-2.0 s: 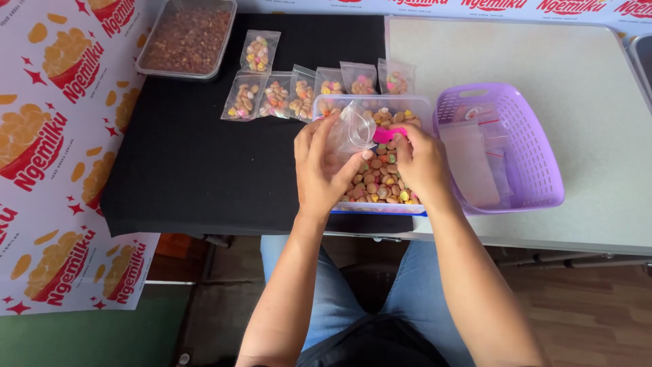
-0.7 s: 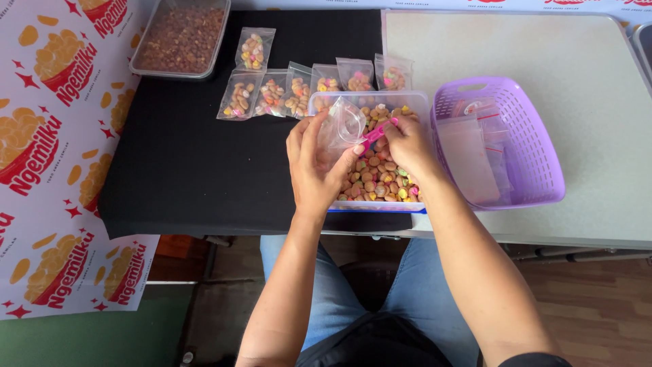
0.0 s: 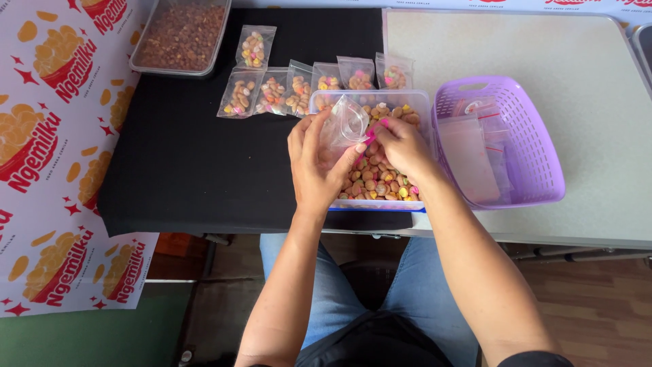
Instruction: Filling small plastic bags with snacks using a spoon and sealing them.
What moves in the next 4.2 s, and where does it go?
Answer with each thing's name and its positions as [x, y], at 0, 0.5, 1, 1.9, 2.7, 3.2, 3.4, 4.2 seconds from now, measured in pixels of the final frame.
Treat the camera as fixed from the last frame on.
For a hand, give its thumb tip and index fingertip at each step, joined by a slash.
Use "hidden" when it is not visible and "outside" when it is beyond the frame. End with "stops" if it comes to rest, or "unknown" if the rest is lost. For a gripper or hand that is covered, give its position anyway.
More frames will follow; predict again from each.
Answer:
small clear plastic bag: [343, 127] [343, 127] [341, 126] [341, 126] [346, 129] [349, 131] [350, 133] [359, 133]
pink plastic spoon: [372, 135] [371, 128] [370, 127] [370, 127] [421, 103] [411, 103] [402, 107] [373, 119]
left hand: [363, 149]/[328, 111] [363, 147]/[328, 110] [363, 146]/[326, 110] [362, 145]/[326, 109] [367, 148]/[332, 111] [375, 153]/[337, 112] [376, 154]/[340, 113] [378, 157]/[347, 112]
right hand: [374, 128]/[367, 137] [370, 130]/[362, 136] [366, 129]/[359, 134] [369, 131]/[363, 138] [447, 96]/[436, 91] [438, 90]/[427, 82] [425, 94]/[414, 86] [391, 108]/[378, 103]

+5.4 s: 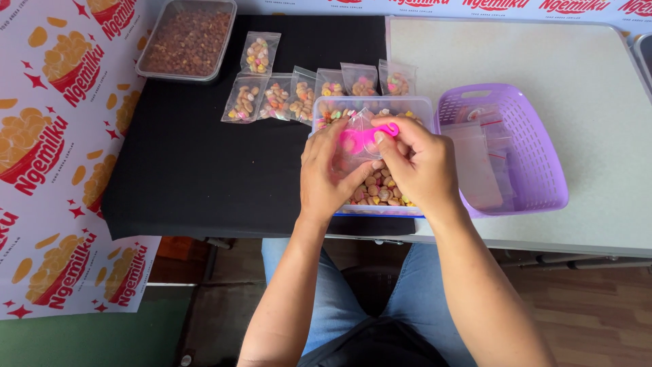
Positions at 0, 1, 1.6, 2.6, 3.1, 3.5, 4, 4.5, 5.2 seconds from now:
pink plastic spoon: [368, 136] [419, 119] [397, 138] [392, 139] [386, 133] [387, 136] [402, 136] [401, 146] [401, 148]
left hand: [384, 166]/[349, 120] [374, 160]/[339, 122] [375, 158]/[337, 119] [372, 157]/[335, 119] stops
right hand: [382, 132]/[373, 126] [444, 114]/[436, 109] [403, 129]/[403, 127] [399, 137]/[398, 136] [390, 129]/[390, 137] [395, 129]/[386, 140] [420, 130]/[411, 125] [419, 138]/[413, 132] [419, 141]/[414, 133]

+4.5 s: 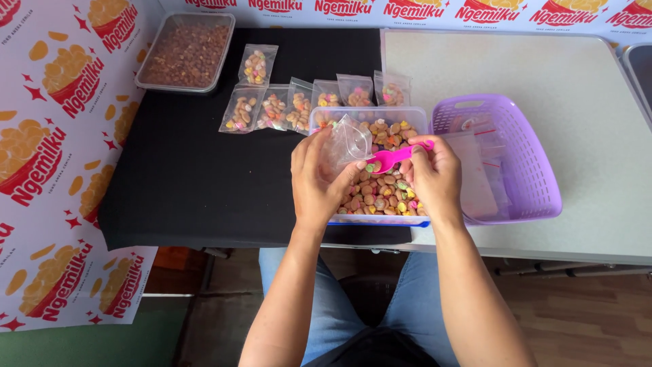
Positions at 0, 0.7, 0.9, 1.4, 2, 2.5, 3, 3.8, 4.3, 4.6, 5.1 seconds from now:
pink plastic spoon: [397, 156] [397, 158] [398, 157] [399, 157] [412, 145] [427, 121] [392, 133] [371, 140] [369, 143] stops
left hand: [365, 165]/[330, 130] [366, 166]/[331, 131] [366, 166]/[332, 131] [366, 166]/[333, 131] [367, 166]/[334, 134] [370, 168]/[337, 135] [373, 173]/[342, 137] [373, 173]/[343, 136] [372, 173]/[342, 135] stops
right hand: [415, 148]/[409, 142] [415, 150]/[409, 143] [416, 151]/[409, 144] [416, 151]/[409, 143] [434, 139]/[429, 131] [453, 115]/[449, 106] [413, 126]/[404, 117] [387, 134]/[379, 126] [386, 142]/[375, 133] stops

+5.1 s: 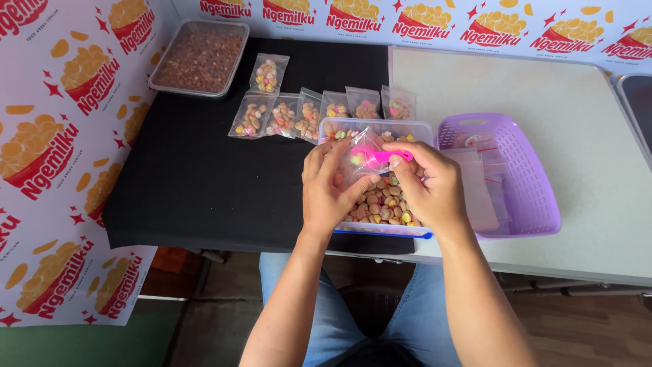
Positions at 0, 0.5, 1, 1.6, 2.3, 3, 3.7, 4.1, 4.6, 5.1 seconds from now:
pink plastic spoon: [379, 156] [414, 144] [398, 148] [394, 155] [392, 159] [387, 158] [420, 143] [434, 131] [398, 144] [381, 151]
right hand: [394, 155]/[385, 146] [438, 149]/[432, 137] [405, 148]/[403, 142] [399, 152]/[396, 149] [396, 156]/[392, 155] [392, 150]/[388, 160] [444, 134]/[434, 131] [461, 121]/[451, 117] [419, 135]/[406, 131] [398, 144]/[389, 135]

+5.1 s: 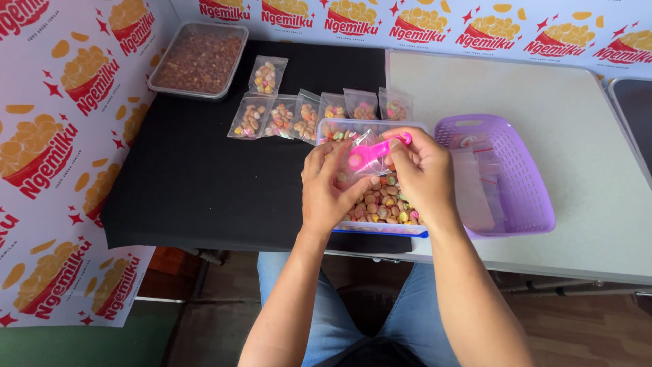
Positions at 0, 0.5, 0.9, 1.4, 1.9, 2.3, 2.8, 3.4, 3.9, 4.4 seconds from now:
pink plastic spoon: [378, 150] [376, 152] [374, 154] [376, 158] [386, 165] [385, 165] [410, 144] [410, 146] [413, 144] [408, 147]
right hand: [395, 143]/[385, 134] [393, 144]/[382, 136] [388, 150]/[378, 140] [394, 156]/[384, 149] [403, 155]/[392, 152] [402, 153]/[392, 152] [437, 139]/[425, 134] [430, 149]/[423, 140] [427, 151]/[420, 139] [417, 148]/[412, 142]

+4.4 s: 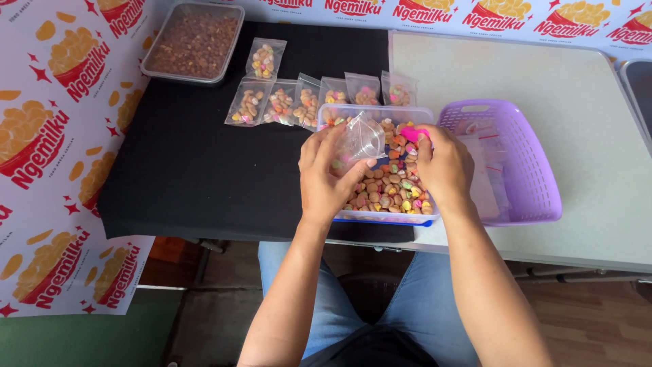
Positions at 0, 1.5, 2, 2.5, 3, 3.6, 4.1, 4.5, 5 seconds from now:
pink plastic spoon: [413, 134] [394, 136] [391, 139] [391, 141] [395, 139] [400, 133] [432, 119] [432, 111] [404, 125]
right hand: [422, 135]/[417, 128] [400, 131]/[394, 130] [395, 135]/[391, 134] [392, 138]/[390, 141] [401, 137]/[394, 141] [414, 128]/[403, 129] [458, 112]/[448, 103] [462, 101]/[450, 93] [427, 115]/[415, 112]

